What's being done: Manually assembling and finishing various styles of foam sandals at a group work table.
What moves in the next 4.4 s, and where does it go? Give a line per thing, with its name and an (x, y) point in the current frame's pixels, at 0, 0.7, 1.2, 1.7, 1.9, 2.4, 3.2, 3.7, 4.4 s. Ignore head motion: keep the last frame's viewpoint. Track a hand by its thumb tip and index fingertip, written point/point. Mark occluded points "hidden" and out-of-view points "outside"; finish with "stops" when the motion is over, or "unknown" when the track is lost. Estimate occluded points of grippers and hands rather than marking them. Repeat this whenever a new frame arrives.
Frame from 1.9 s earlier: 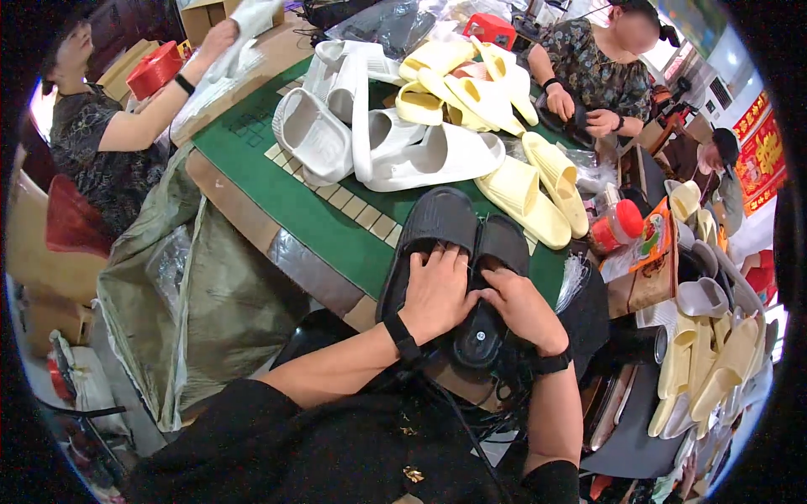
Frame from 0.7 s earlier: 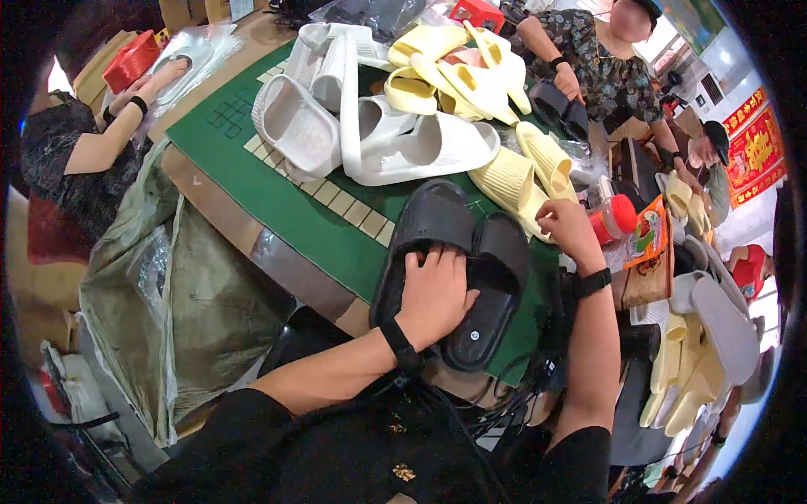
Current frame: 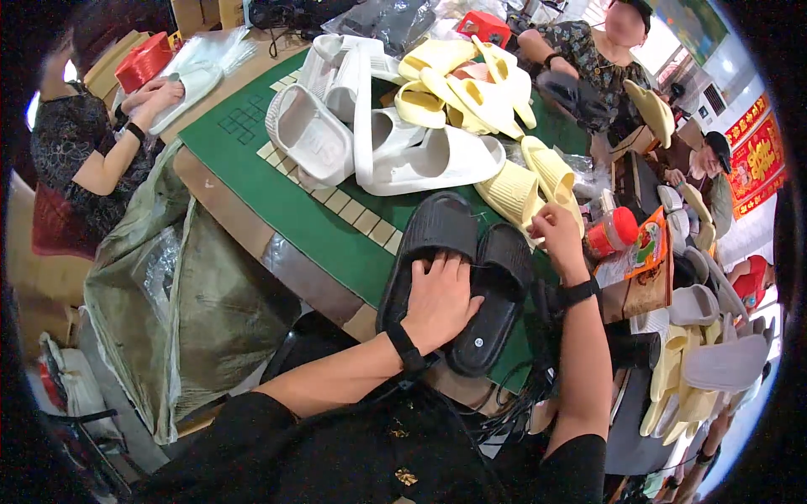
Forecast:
left hand: (478, 296)/(460, 267) (481, 298)/(456, 262) (473, 303)/(452, 263) (485, 207)/(494, 192) (485, 208)/(489, 202) (482, 198)/(483, 199) (477, 188)/(478, 185) (480, 202)/(480, 198) (478, 200)/(478, 197)
right hand: (529, 218)/(531, 225) (480, 228)/(475, 216) (481, 219)/(482, 212) (497, 203)/(501, 201) (499, 196)/(501, 199) (491, 190)/(492, 186) (493, 199)/(493, 202) (490, 207)/(492, 208) (487, 208)/(489, 209)

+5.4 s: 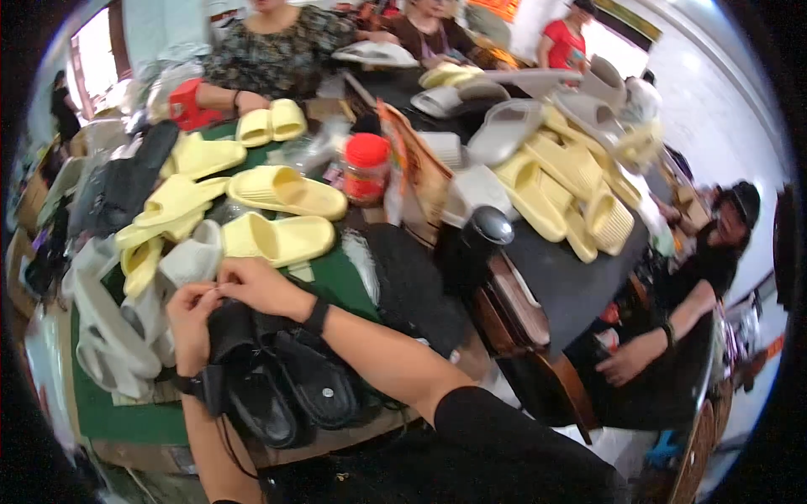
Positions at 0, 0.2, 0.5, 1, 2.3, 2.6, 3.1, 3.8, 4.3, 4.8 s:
left hand: (213, 291)/(212, 287) (207, 286)/(208, 284) (191, 279)/(193, 278) (185, 275)/(185, 272) (236, 289)/(238, 287) stops
right hand: (222, 287)/(227, 284) (220, 286)/(224, 280) (207, 281)/(208, 276) (196, 276)/(198, 269) (241, 289)/(244, 286) stops

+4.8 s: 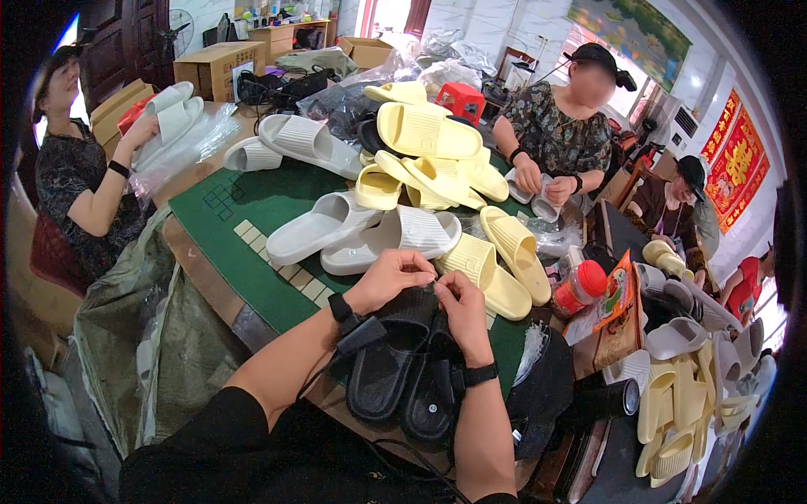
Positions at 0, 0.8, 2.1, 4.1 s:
left hand: (430, 278)/(431, 277) (432, 282)/(432, 281) (414, 232)/(415, 232) (391, 293)/(403, 258)
right hand: (436, 286)/(438, 288) (437, 287)/(438, 289) (453, 284)/(456, 279) (558, 465)/(539, 425)

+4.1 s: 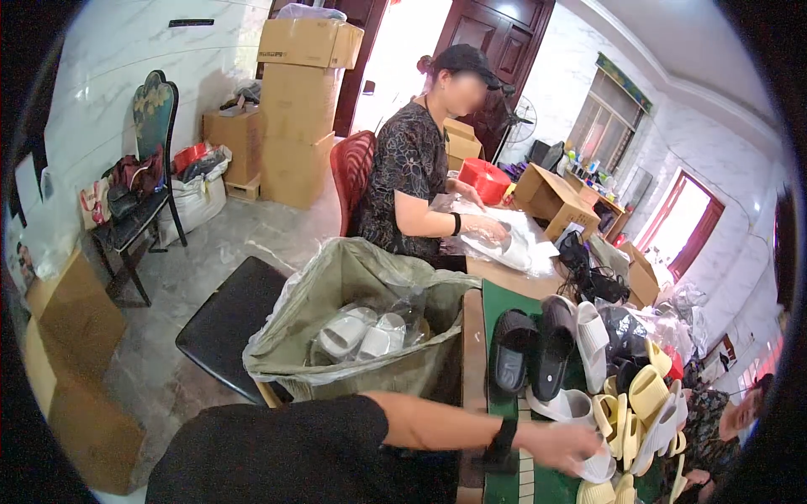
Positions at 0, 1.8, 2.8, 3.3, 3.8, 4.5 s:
white ribbed slide sandal: hidden hidden hidden outside hidden (567, 499)
left hand: (572, 474)/(595, 461) (532, 487)/(526, 488) (515, 493)/(509, 495) outside (529, 474)/(530, 482) (511, 414)/(514, 422)

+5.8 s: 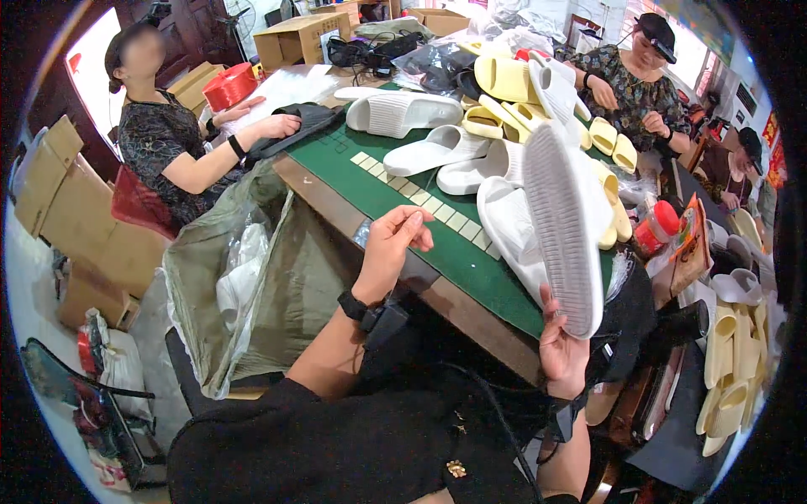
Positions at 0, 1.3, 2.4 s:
white ribbed slide sandal: (512, 239) (502, 261) (492, 267)
light grey slide sandal: (564, 229) (581, 258) (553, 276)
left hand: (420, 213)/(432, 220) (504, 236)/(499, 208) (474, 275)/(467, 271)
right hand: (578, 304)/(561, 283) (581, 297)/(592, 263) (606, 300)/(595, 309)

